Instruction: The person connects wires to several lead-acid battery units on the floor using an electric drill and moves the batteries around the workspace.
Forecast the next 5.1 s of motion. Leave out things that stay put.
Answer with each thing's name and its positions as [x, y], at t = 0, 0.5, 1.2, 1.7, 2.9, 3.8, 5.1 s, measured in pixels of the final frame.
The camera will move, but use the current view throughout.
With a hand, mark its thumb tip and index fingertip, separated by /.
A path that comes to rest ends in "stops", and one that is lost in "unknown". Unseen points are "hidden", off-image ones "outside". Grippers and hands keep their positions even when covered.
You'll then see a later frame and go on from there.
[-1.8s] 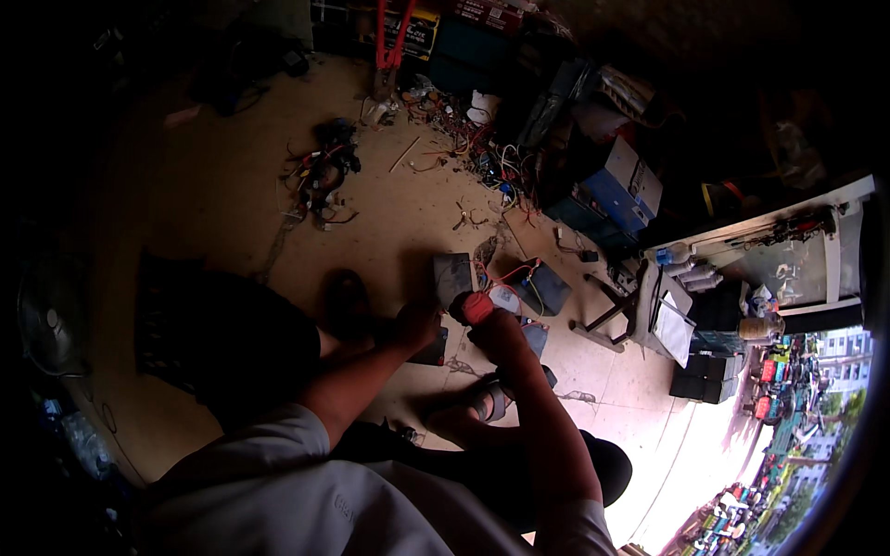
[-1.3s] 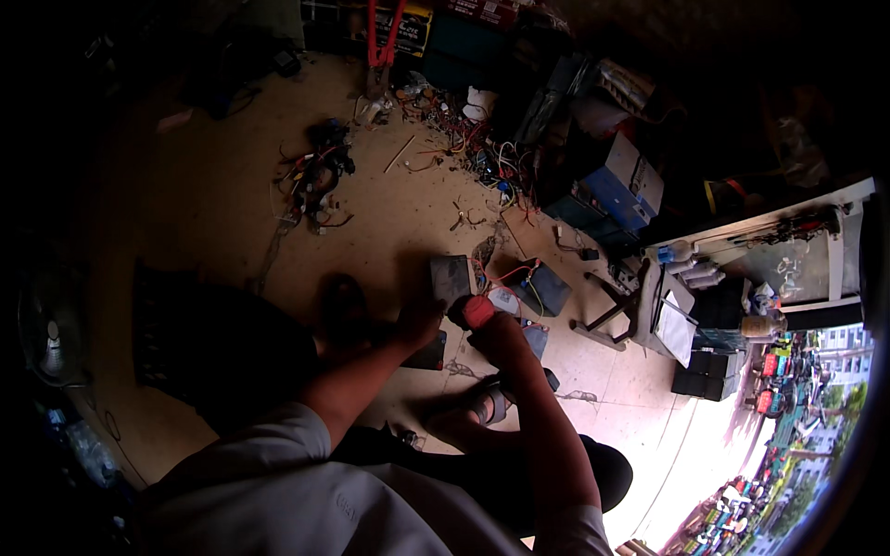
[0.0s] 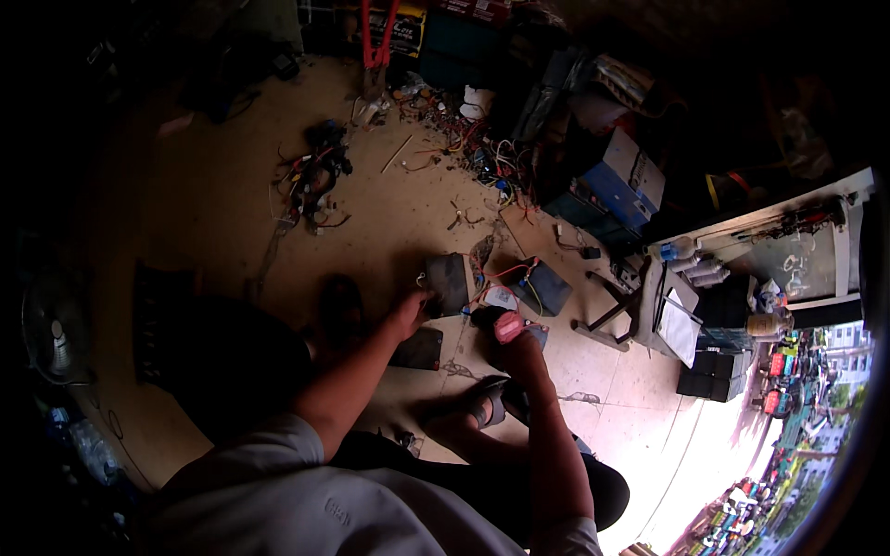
left hand: [431, 293]/[438, 290] [439, 295]/[439, 297] [449, 307]/[450, 311] [444, 302]/[441, 315] [453, 286]/[449, 288] [444, 277]/[437, 283] [451, 281]/[439, 274]
right hand: [490, 344]/[491, 324] [494, 348]/[490, 323] [489, 338]/[492, 333] [481, 336]/[485, 331] [495, 331]/[494, 323] [491, 335]/[497, 331] [509, 317]/[500, 308]

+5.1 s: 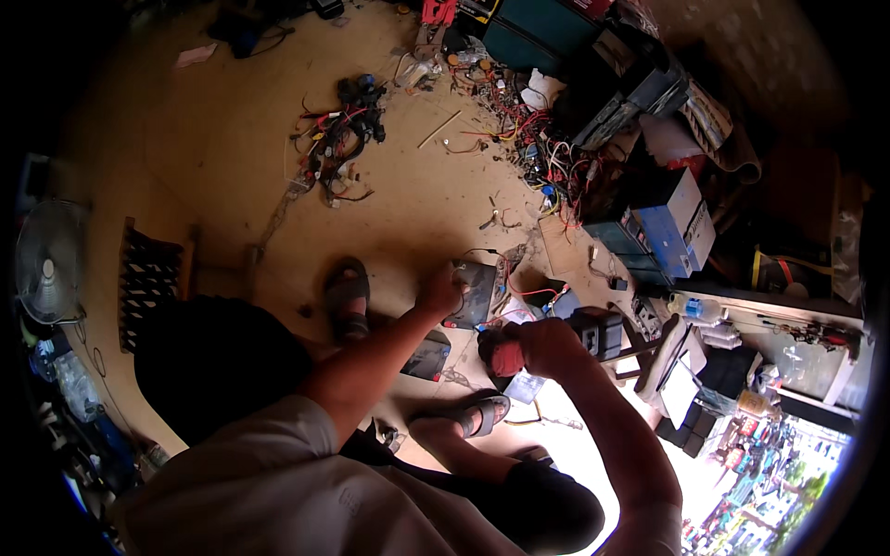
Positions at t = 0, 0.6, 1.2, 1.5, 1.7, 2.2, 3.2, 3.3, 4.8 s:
red and black cordless drill: [506, 352] [511, 352] [519, 353] [522, 357] [551, 364] [625, 423] [617, 427] [617, 428] [607, 417]
wire lead with black connector: hidden hidden hidden hidden hidden [469, 353] [450, 396] [449, 397] [441, 369]
left hand: [466, 286]/[454, 275] [467, 327]/[468, 313] [461, 321]/[464, 318] [463, 321]/[464, 319] [470, 315]/[465, 312] [488, 335]/[483, 340] [461, 394]/[460, 387] [461, 394]/[461, 387] [440, 367]/[455, 356]
right hand: [522, 351]/[515, 339] [499, 365]/[507, 356] [503, 367]/[505, 350] [505, 372]/[507, 353] [532, 381]/[535, 366] [596, 437]/[614, 417] [588, 445]/[602, 430] [588, 446]/[602, 430] [579, 432]/[590, 419]

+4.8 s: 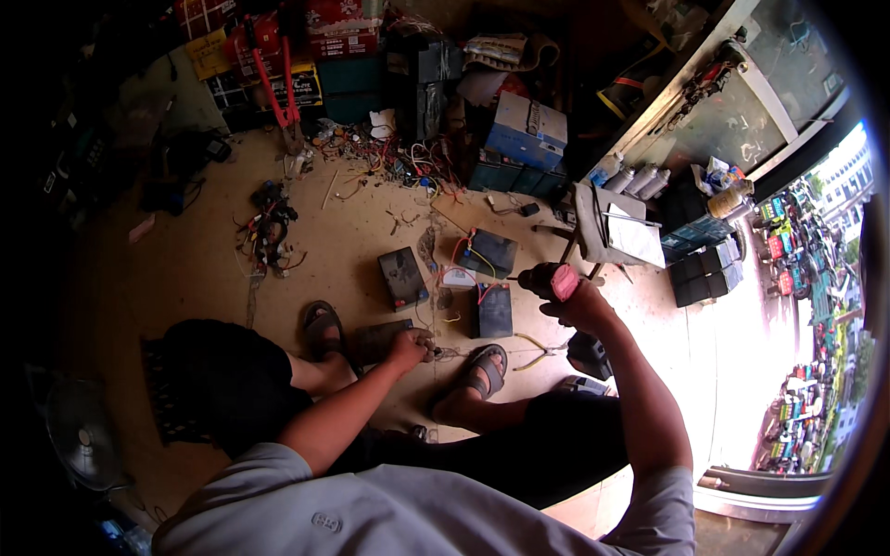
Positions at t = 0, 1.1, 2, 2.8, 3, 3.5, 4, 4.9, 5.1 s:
red and black cordless drill: [559, 282] [532, 293] [529, 290] [505, 292] [503, 289] stops
blue-black lead-acid battery: [492, 311] [495, 302] [479, 307] stops
left hand: [426, 348]/[433, 335] [485, 307]/[484, 313] [456, 319]/[459, 332] stops
right hand: [543, 308]/[550, 295] [522, 312]/[529, 303] [518, 312]/[514, 288] [497, 311]/[492, 293] [495, 308]/[489, 289] [497, 311]/[493, 295] [495, 312]/[499, 303] [497, 312]/[505, 308] [496, 309]/[505, 307]

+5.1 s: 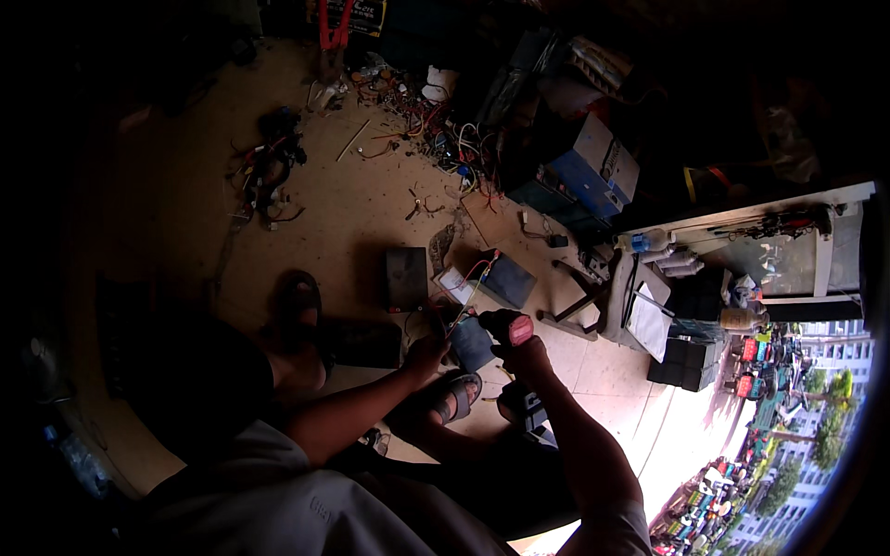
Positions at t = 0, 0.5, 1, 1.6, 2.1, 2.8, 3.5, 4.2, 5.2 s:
red and black cordless drill: [515, 329] [515, 330] [515, 331] [514, 330] [502, 327] [502, 316] [505, 305] [501, 296] [494, 318]
left hand: [447, 344]/[444, 355] [447, 343]/[444, 354] [447, 343]/[444, 355] [446, 342]/[444, 354] [448, 344]/[446, 354] [446, 342]/[443, 351] [449, 326]/[449, 329] [435, 344]/[427, 336] [460, 336]/[454, 311]
right hand: [493, 350]/[501, 349] [495, 350]/[503, 350] [494, 350]/[501, 344] [493, 350]/[501, 349] [493, 351]/[495, 330] [493, 344]/[495, 335] [494, 334]/[501, 329] [490, 329]/[492, 315] [497, 331]/[501, 319]

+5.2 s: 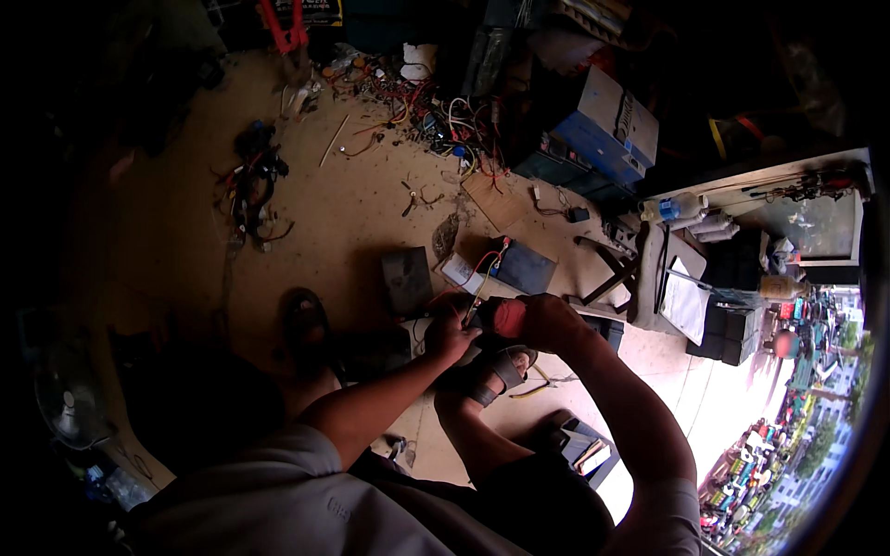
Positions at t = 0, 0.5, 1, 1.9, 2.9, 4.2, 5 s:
red and black cordless drill: [508, 318] [514, 318] [516, 321] [511, 337] [512, 341] [511, 330] [508, 326]
left hand: [478, 334]/[469, 307] [480, 332]/[469, 309] [483, 334]/[471, 312] [481, 336]/[470, 304] [482, 334]/[472, 305] [496, 330]/[497, 316] [475, 326]/[468, 304]
right hand: [511, 333]/[517, 318] [523, 328]/[522, 312] [527, 321]/[523, 309] [525, 331]/[515, 315] [522, 337]/[509, 320] [491, 343]/[498, 334] [490, 343]/[498, 329]

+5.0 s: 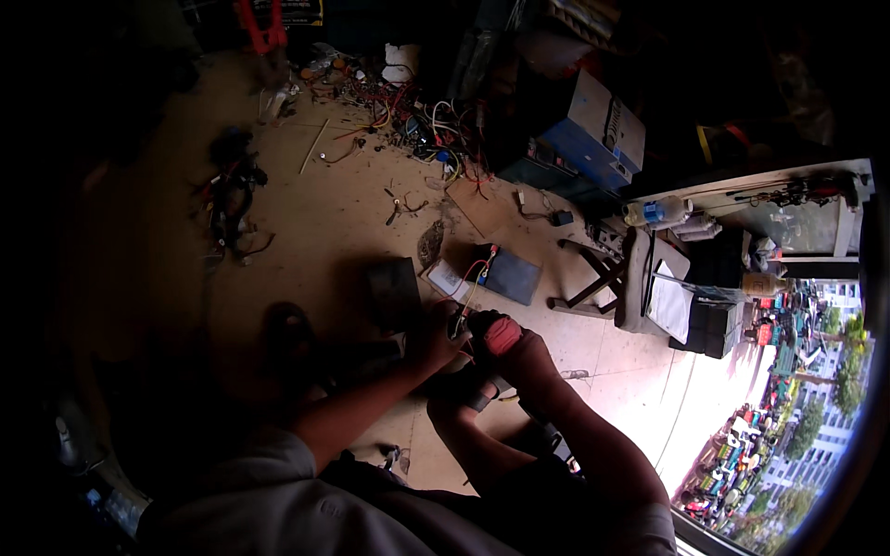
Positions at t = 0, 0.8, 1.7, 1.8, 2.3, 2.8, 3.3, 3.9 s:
red and black cordless drill: [499, 335] [505, 327] [502, 363] [502, 365] [506, 368] [507, 365] [498, 370] [495, 353]
left hand: [464, 335]/[457, 313] [464, 319]/[464, 313] [432, 341]/[443, 341] [430, 340]/[441, 342] [452, 344]/[443, 334] [452, 339]/[443, 331] [457, 340]/[453, 323] [459, 343]/[458, 313]
right hand: [482, 353]/[489, 338] [491, 350]/[493, 333] [488, 374]/[493, 360] [488, 375]/[491, 362] [494, 379]/[499, 368] [488, 378]/[494, 364] [491, 377]/[489, 362] [484, 365]/[492, 352]

